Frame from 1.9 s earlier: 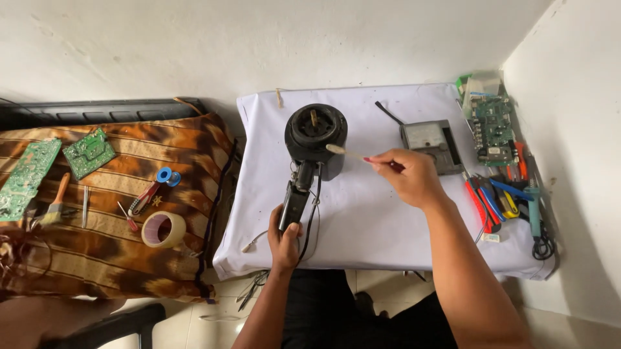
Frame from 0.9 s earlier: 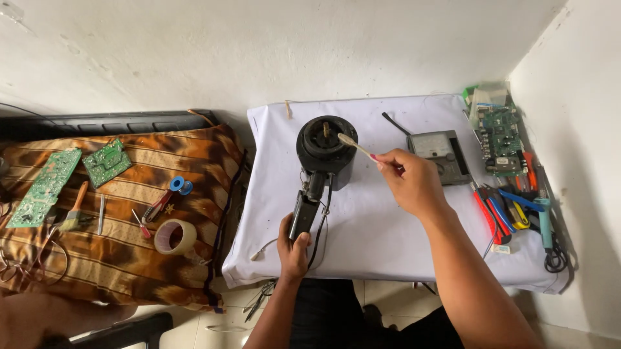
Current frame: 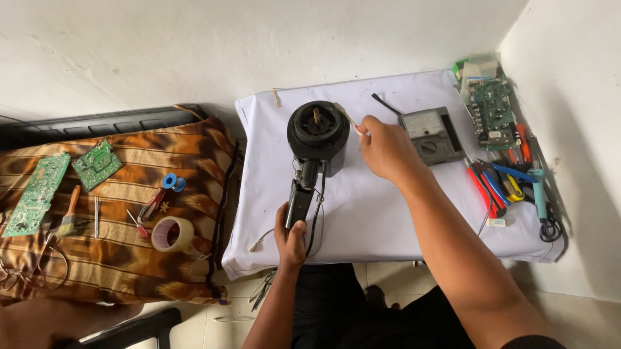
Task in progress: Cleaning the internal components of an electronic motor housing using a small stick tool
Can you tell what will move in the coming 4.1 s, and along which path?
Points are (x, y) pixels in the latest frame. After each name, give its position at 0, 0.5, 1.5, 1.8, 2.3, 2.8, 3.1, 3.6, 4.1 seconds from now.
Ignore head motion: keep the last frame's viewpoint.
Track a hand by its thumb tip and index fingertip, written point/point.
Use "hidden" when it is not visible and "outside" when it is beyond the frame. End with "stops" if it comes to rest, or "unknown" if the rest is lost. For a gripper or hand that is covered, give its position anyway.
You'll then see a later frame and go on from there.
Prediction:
white and pink toothbrush: (357, 128) (356, 147) (330, 180) (334, 177) (359, 157) (329, 161) (404, 128) (383, 147) (360, 173)
right hand: (363, 139)/(363, 138) (358, 157)/(360, 152) (333, 190)/(333, 184) (341, 193)/(339, 185) (372, 167)/(367, 164) (343, 168)/(338, 166) (413, 139)/(410, 136) (392, 155)/(390, 153) (367, 183)/(365, 179)

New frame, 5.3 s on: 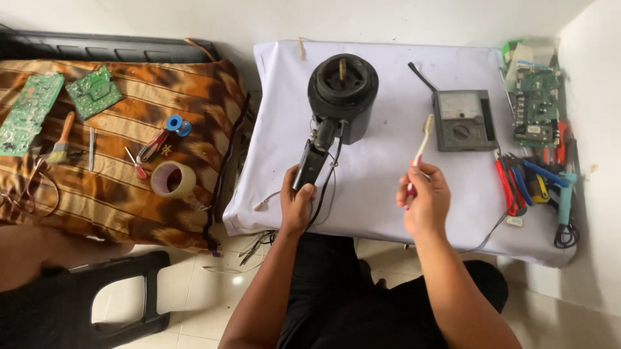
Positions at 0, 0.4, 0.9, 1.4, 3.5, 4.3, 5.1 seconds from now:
white and pink toothbrush: (418, 158) (401, 165) (373, 189) (358, 180) (396, 162) (376, 193) (354, 178)
left hand: (310, 184)/(305, 168) (315, 183)/(308, 168) (319, 185)/(310, 169) (320, 183)/(309, 166) (212, 224)/(206, 207) (249, 237)/(241, 229) (266, 261)/(259, 254)
right hand: (411, 168)/(416, 167) (400, 173)/(399, 167) (373, 198)/(369, 188) (359, 189)/(355, 183) (389, 178)/(391, 160) (373, 204)/(373, 192) (349, 192)/(346, 184)

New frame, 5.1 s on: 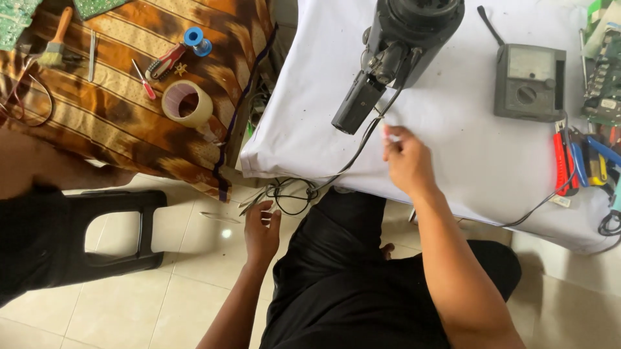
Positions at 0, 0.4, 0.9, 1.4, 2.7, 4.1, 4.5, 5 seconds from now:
black fan motor housing with bracket and cords: (412, 31) (412, 31) (412, 31) (412, 31) (412, 31) (412, 31) (399, 38) (390, 36)
white and pink toothbrush: (390, 134) (359, 127) (406, 153) (337, 184) (372, 139) (487, 154) stops
left hand: (277, 213)/(270, 205) (280, 221)/(275, 214) (272, 268)/(272, 262) (264, 261)/(261, 257) (269, 236)/(271, 227) (406, 125)/(376, 63) (358, 99)/(347, 54) (354, 91)/(331, 68)
right hand: (382, 149)/(379, 140) (362, 130)/(359, 130) (351, 167)/(345, 144) (335, 197)/(335, 195) (377, 160)/(373, 152) (488, 170)/(478, 158) stops

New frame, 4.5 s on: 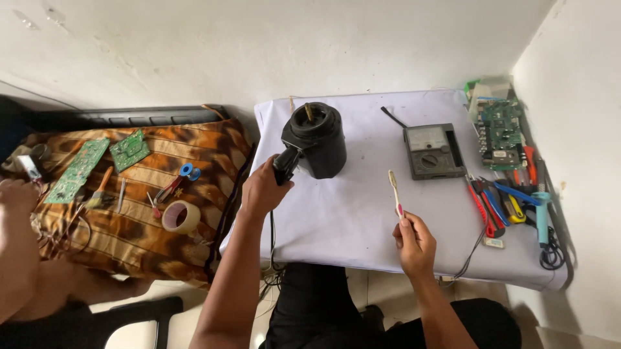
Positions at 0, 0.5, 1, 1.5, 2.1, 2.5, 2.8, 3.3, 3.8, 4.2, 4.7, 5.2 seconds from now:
black fan motor housing with bracket and cords: (315, 141) (307, 141) (313, 176) (303, 181) stops
white and pink toothbrush: (399, 207) (401, 208) (408, 205) (412, 211) (308, 227) (307, 209) (297, 206) (290, 207) (284, 206) (293, 220) (288, 222) (298, 216)
left hand: (294, 186)/(279, 159) (287, 182)/(271, 169) (293, 217)/(289, 217) (275, 219)/(260, 205) (262, 232)/(252, 220) (250, 230)/(249, 220) (247, 227)/(246, 218) (242, 235)/(240, 220) (242, 236)/(241, 223) (241, 239)/(239, 225) (243, 240)/(241, 228) (248, 238)/(242, 227)
right hand: (405, 221)/(397, 214) (406, 221)/(399, 214) (412, 219)/(406, 212) (413, 222)/(411, 221) (314, 239)/(308, 226) (317, 218)/(310, 209) (308, 219)/(301, 209) (294, 218)/(290, 212) (287, 218)/(282, 213) (301, 229)/(293, 225) (299, 230)/(291, 225) (306, 226)/(298, 219)

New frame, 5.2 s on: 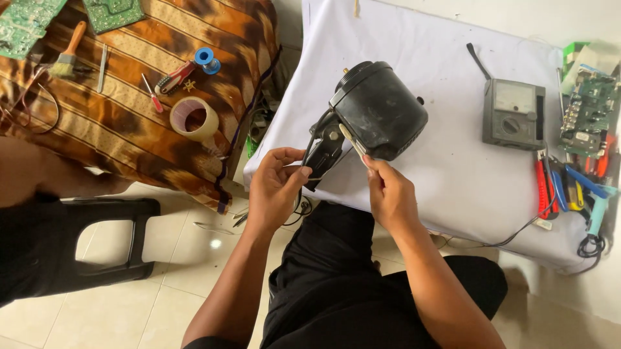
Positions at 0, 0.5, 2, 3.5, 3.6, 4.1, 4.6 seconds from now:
white and pink toothbrush: (364, 156) (360, 157) (348, 140) (345, 150) (332, 163) (351, 159) (355, 145)
right hand: (371, 170)/(362, 159) (367, 172)/(359, 162) (350, 159)/(345, 148) (348, 172)/(341, 163) (346, 177)/(336, 166) (361, 173)/(354, 167) (360, 164)/(354, 155)

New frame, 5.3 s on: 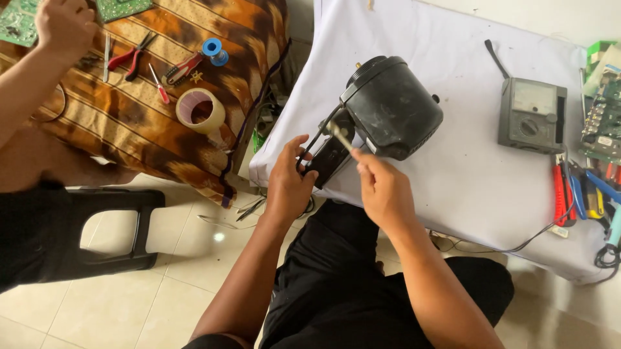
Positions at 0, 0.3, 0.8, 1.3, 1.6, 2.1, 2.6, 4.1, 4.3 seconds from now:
white and pink toothbrush: (354, 152) (358, 158) (378, 153) (364, 153) (354, 161) (363, 146) (365, 160) (421, 84) (413, 84)
right hand: (357, 165)/(350, 153) (365, 174)/(357, 164) (389, 173)/(379, 156) (372, 172)/(363, 157) (364, 175)/(356, 163) (370, 165)/(360, 153) (371, 182)/(363, 173) (435, 98)/(423, 89) (427, 94)/(417, 85)

